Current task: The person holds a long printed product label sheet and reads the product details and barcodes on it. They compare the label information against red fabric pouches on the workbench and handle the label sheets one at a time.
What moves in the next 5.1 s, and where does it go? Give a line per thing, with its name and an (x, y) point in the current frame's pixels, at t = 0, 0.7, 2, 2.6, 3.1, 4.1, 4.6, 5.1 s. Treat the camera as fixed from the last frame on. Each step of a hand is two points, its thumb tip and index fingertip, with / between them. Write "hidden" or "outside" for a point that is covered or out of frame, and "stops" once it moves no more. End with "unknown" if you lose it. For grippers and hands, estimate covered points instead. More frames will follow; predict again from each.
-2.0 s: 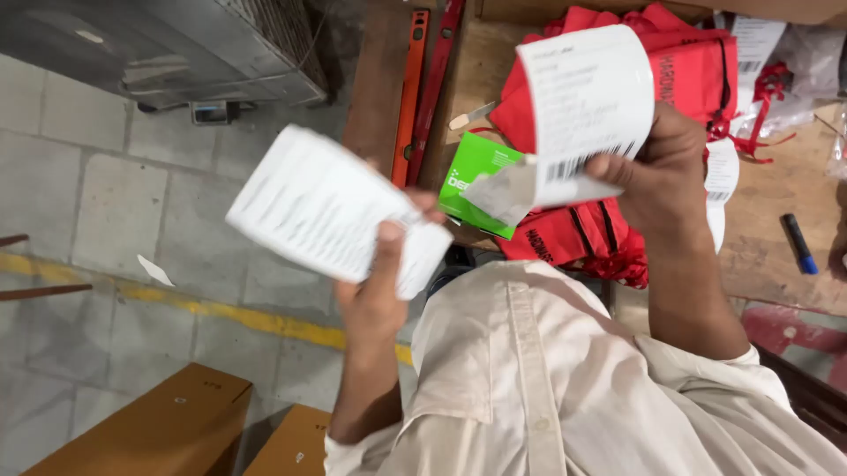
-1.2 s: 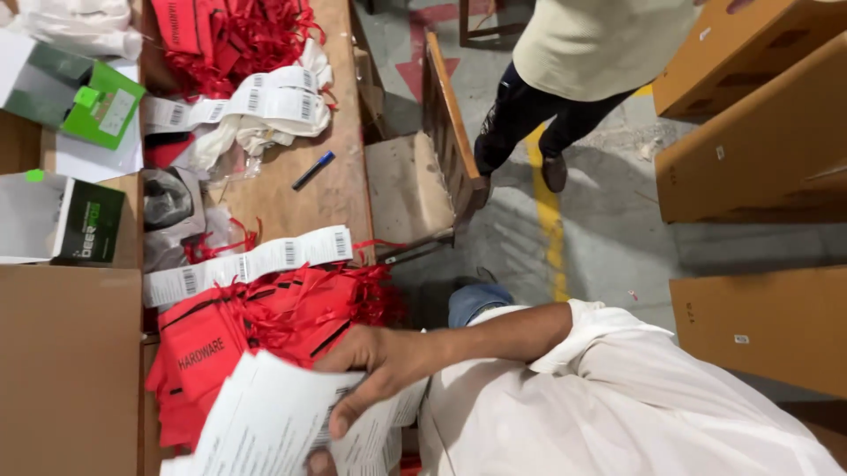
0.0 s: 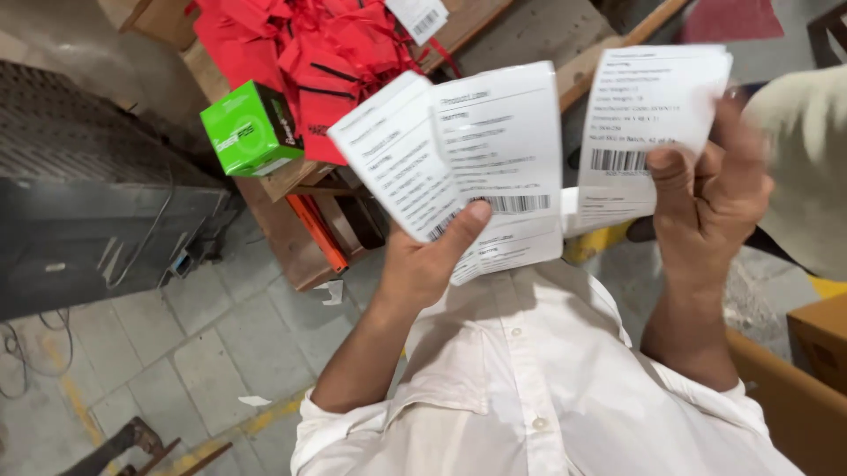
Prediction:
bundle of white barcode label strips: (463, 178) (492, 184) (506, 168) (500, 171) (474, 175) (426, 193) (464, 181) (430, 176)
left hand: (479, 206)/(481, 171) (524, 213)/(523, 170) (546, 191)/(541, 145) (540, 184)/(530, 154) (496, 184)/(483, 152) (455, 182)/(443, 138) (425, 196)/(465, 157) (433, 195)/(453, 149)
right hand: (647, 153)/(681, 112) (597, 182)/(604, 163) (608, 162)/(734, 54) (612, 171)/(672, 99) (660, 147)/(697, 112) (569, 157)/(583, 139) (494, 169)/(497, 159) (461, 166)/(467, 156)

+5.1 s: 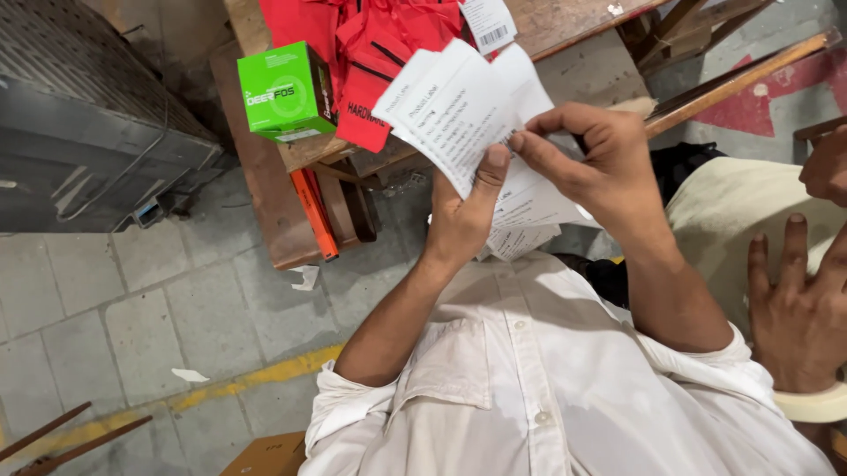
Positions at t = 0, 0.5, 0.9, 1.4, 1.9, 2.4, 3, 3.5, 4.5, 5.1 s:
bundle of white barcode label strips: (483, 145) (454, 153) (481, 146) (476, 158) (477, 153) (451, 154) (481, 166) (499, 147) (527, 150) (465, 114)
left hand: (491, 163)/(507, 127) (467, 147)/(465, 96) (528, 158)/(514, 113) (503, 166)/(500, 141) (519, 164)/(516, 138) (504, 155)/(509, 136) (430, 193)/(429, 174) (485, 170)/(477, 136) (485, 152)/(542, 138) (474, 120)/(510, 93)
right hand: (519, 142)/(524, 135) (628, 104)/(670, 52) (571, 146)/(602, 94) (673, 104)/(671, 73) (664, 88)/(690, 69) (634, 131)/(650, 123) (566, 149)/(563, 151) (616, 116)/(643, 70) (546, 59)/(543, 33) (515, 103)/(556, 33)

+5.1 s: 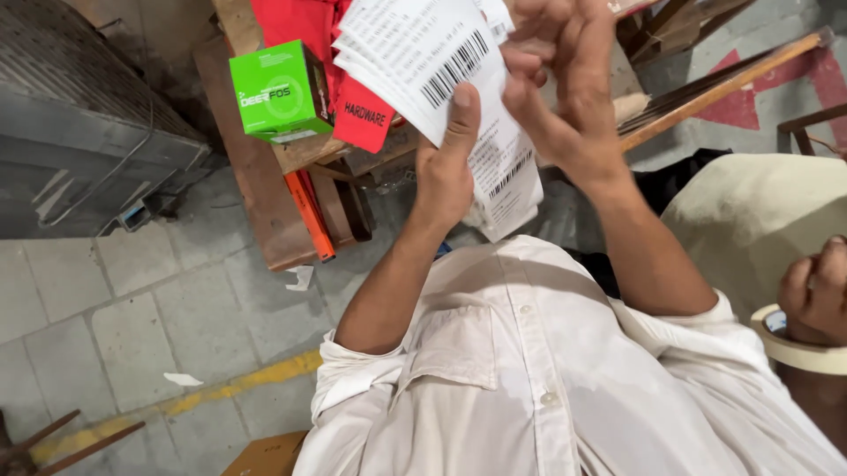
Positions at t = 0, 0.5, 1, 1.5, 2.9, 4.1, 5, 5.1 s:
bundle of white barcode label strips: (457, 93) (446, 99) (356, 120) (355, 177) (431, 179) (511, 34) (505, 110) (498, 90)
left hand: (466, 97)/(499, 71) (442, 71)/(483, 36) (263, 72)/(267, 40) (294, 146)/(234, 80) (346, 97)/(311, 43) outside (494, 112)/(489, 72) (492, 115)/(486, 68)
right hand: (506, 79)/(546, 7) (510, 193)/(491, 158) (562, 220)/(536, 192) (563, 203)/(533, 183) (606, 293)/(608, 268) (545, 156)/(538, 128) (519, 140)/(517, 79) (516, 142)/(524, 62)

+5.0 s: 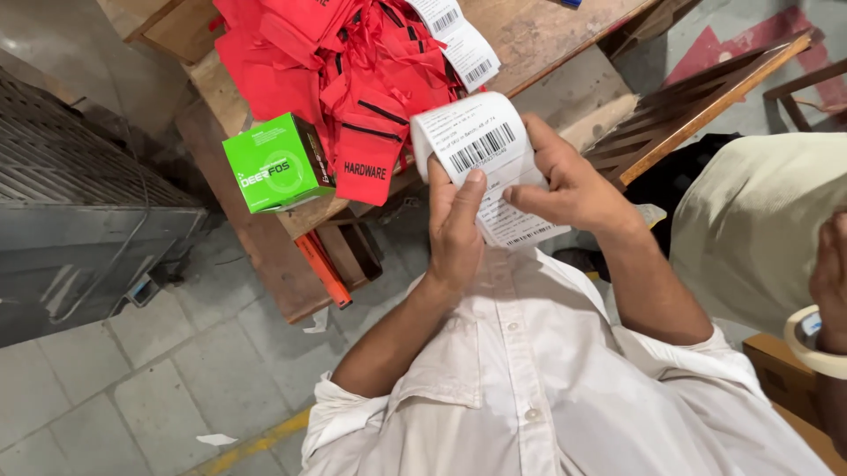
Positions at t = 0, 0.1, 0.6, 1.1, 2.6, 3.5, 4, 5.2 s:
bundle of white barcode label strips: (487, 165) (477, 150) (475, 158) (426, 180) (351, 205) (275, 230) (296, 188) (276, 182)
white barcode label strip: (457, 37) (457, 37) (457, 37) (457, 37) (457, 37) (493, 30) (489, 21) (471, 24)
left hand: (477, 173)/(465, 127) (475, 178)/(462, 126) (483, 183)/(442, 132) (417, 171)/(406, 109) (271, 168)/(274, 139) (214, 224)/(247, 220) (229, 174)/(261, 167) (237, 175)/(253, 153)
right hand: (506, 193)/(495, 131) (503, 201)/(499, 118) (495, 196)/(503, 114) (510, 244)/(492, 219) (514, 264)/(501, 256) (508, 92)/(540, 68) (487, 94)/(494, 73) (508, 90)/(488, 69)

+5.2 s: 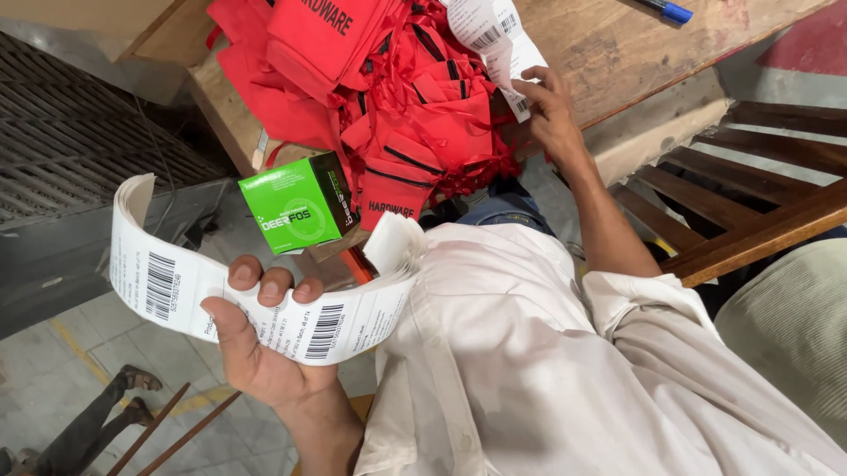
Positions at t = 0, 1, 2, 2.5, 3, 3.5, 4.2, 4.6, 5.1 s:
bundle of white barcode label strips: (251, 311) (255, 306) (227, 295) (236, 280) (238, 286) (239, 280) stops
white barcode label strip: (496, 40) (524, 54) (525, 55) (485, 65) stops
white barcode label strip: hidden (489, 71) (489, 71) (479, 55) (488, 49) (507, 40) (483, 61) (479, 63) (487, 54)
left hand: (207, 311)/(224, 280) (214, 304)/(235, 263) (195, 323)/(265, 265) (194, 313)/(234, 243) (193, 319)/(236, 251) (197, 312)/(240, 244) (202, 310)/(245, 246) (202, 313)/(243, 246) (196, 314)/(248, 254)
right hand: (537, 108)/(516, 82) (576, 91)/(584, 77) (596, 87)/(611, 71) (484, 124)/(522, 82) (492, 109)/(535, 54) (532, 64)/(549, 46) (528, 114)/(511, 92) (516, 114)/(509, 106) (526, 92)/(531, 88)

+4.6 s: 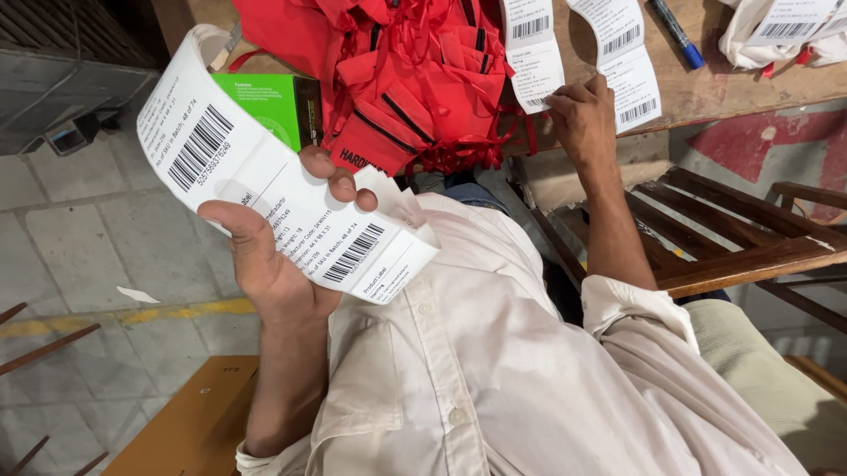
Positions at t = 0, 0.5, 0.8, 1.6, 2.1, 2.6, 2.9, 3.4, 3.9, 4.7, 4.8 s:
bundle of white barcode label strips: (265, 182) (263, 185) (267, 184) (275, 181) (281, 183) (282, 180) (281, 182) (281, 180) (277, 175) (278, 181) (277, 183)
white barcode label strip: (532, 42) (542, 37) (544, 38) (552, 21) (549, 29) (564, 36) (550, 42) (599, 26) (610, 21) stops
left hand: (202, 212)/(274, 144) (192, 211)/(277, 157) (196, 210)/(279, 153) (213, 208)/(292, 152) (218, 205)/(302, 154) (224, 201)/(303, 155) (226, 202)/(304, 154) (222, 200)/(299, 152) (215, 199)/(295, 148) (222, 199)/(297, 155) (221, 200)/(295, 155)
right hand: (551, 109)/(548, 99) (567, 91)/(573, 89) (587, 80)/(581, 71) (604, 49)/(603, 45) (597, 65)/(585, 60) (593, 76)/(598, 73) (530, 95)/(573, 84) (599, 64)/(607, 56) (617, 40)/(618, 30) (622, 39)/(629, 29) (618, 52)/(619, 30)

